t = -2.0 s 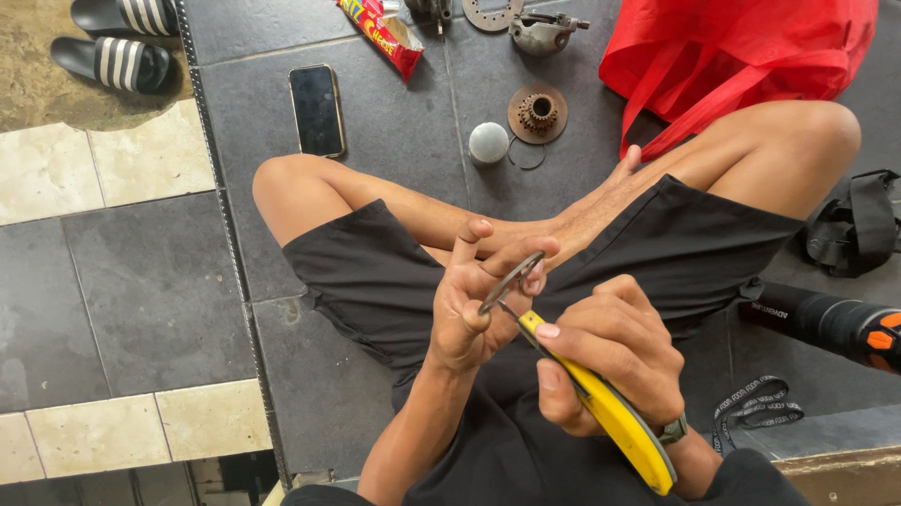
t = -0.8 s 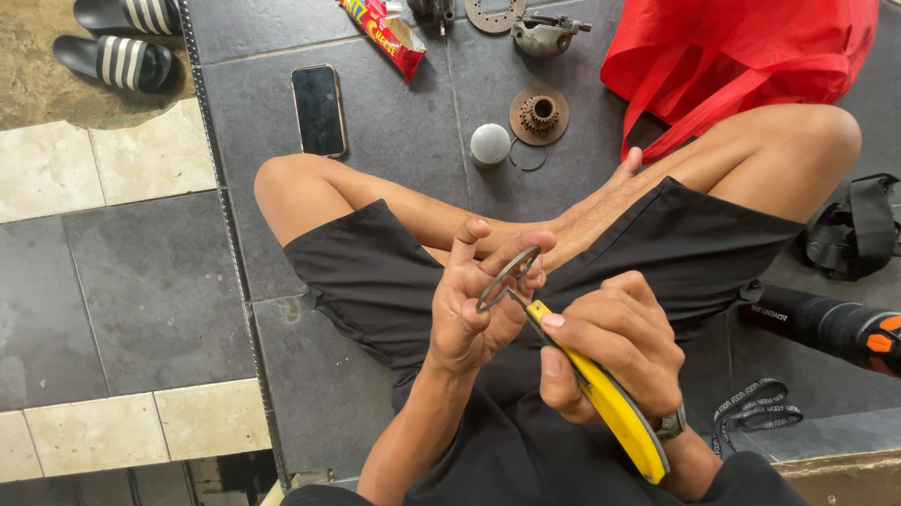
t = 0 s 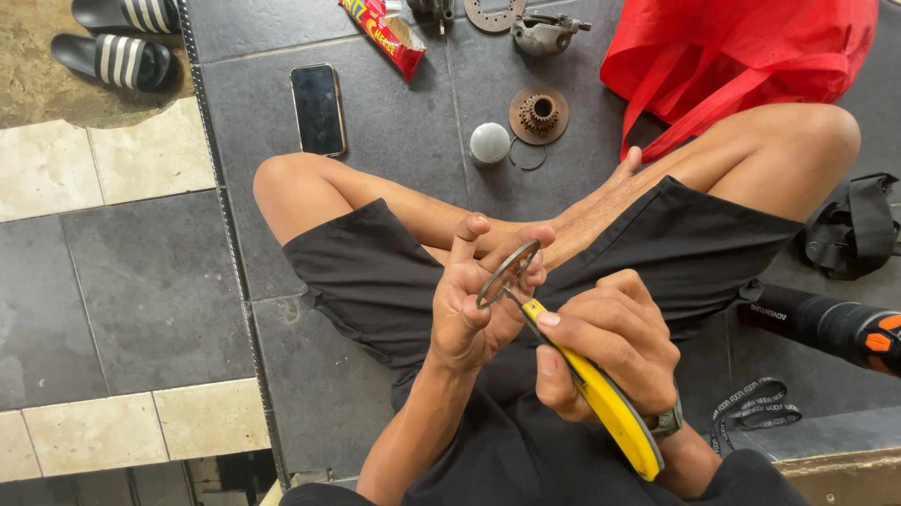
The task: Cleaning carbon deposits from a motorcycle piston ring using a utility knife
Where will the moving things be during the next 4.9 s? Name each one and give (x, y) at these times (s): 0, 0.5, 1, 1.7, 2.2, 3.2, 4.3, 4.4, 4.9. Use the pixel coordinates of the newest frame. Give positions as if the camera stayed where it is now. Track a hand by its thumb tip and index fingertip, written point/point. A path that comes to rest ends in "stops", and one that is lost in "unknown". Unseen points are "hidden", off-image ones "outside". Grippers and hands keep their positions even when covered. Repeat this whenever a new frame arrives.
thin metal piston ring: (508, 274) (508, 271) (504, 269) (504, 268) (505, 265) (501, 263) (503, 257) (499, 257) (493, 253)
yellow utility knife: (597, 387) (595, 396) (601, 387) (598, 380) (598, 375) (605, 377) (595, 382) (609, 376) (622, 364)
left hand: (483, 311)/(480, 215) (482, 312)/(478, 215) (480, 311)/(475, 216) (483, 307)/(476, 214) (483, 307)/(477, 212) (481, 302)/(474, 213) (483, 296)/(476, 213) (480, 299)/(471, 212) (466, 294)/(450, 189)
right hand: (545, 339)/(545, 321) (540, 349)/(538, 328) (548, 343)/(546, 321) (544, 335)/(544, 316) (548, 331)/(546, 313) (547, 340)/(545, 315) (541, 342)/(537, 318) (555, 338)/(558, 313) (558, 331)/(577, 307)

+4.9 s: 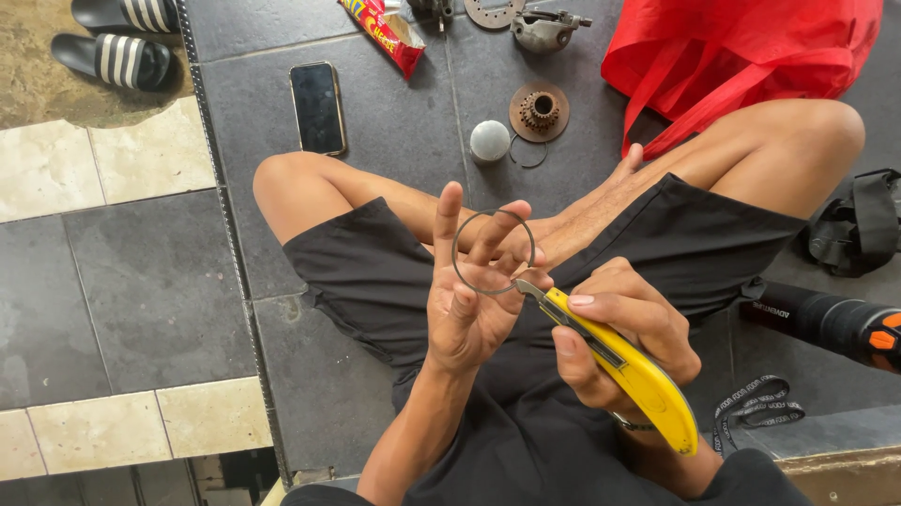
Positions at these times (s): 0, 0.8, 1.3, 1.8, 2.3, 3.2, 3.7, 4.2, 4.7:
yellow utility knife: (624, 363) (614, 371) (615, 369) (606, 375) (611, 375) (613, 373) (610, 377) stops
left hand: (466, 293)/(450, 187) (476, 292)/(462, 204) (468, 287)/(455, 202) (476, 291)/(460, 205) (483, 294)/(460, 211) (483, 292)/(463, 210) stops
right hand: (559, 330)/(578, 306) (549, 327)/(569, 310) (547, 324)/(560, 305) (544, 328)/(559, 315) (546, 324)/(558, 313) (548, 321)/(559, 310) (544, 324)/(552, 313) (542, 330)/(548, 321) (543, 328)/(547, 318)

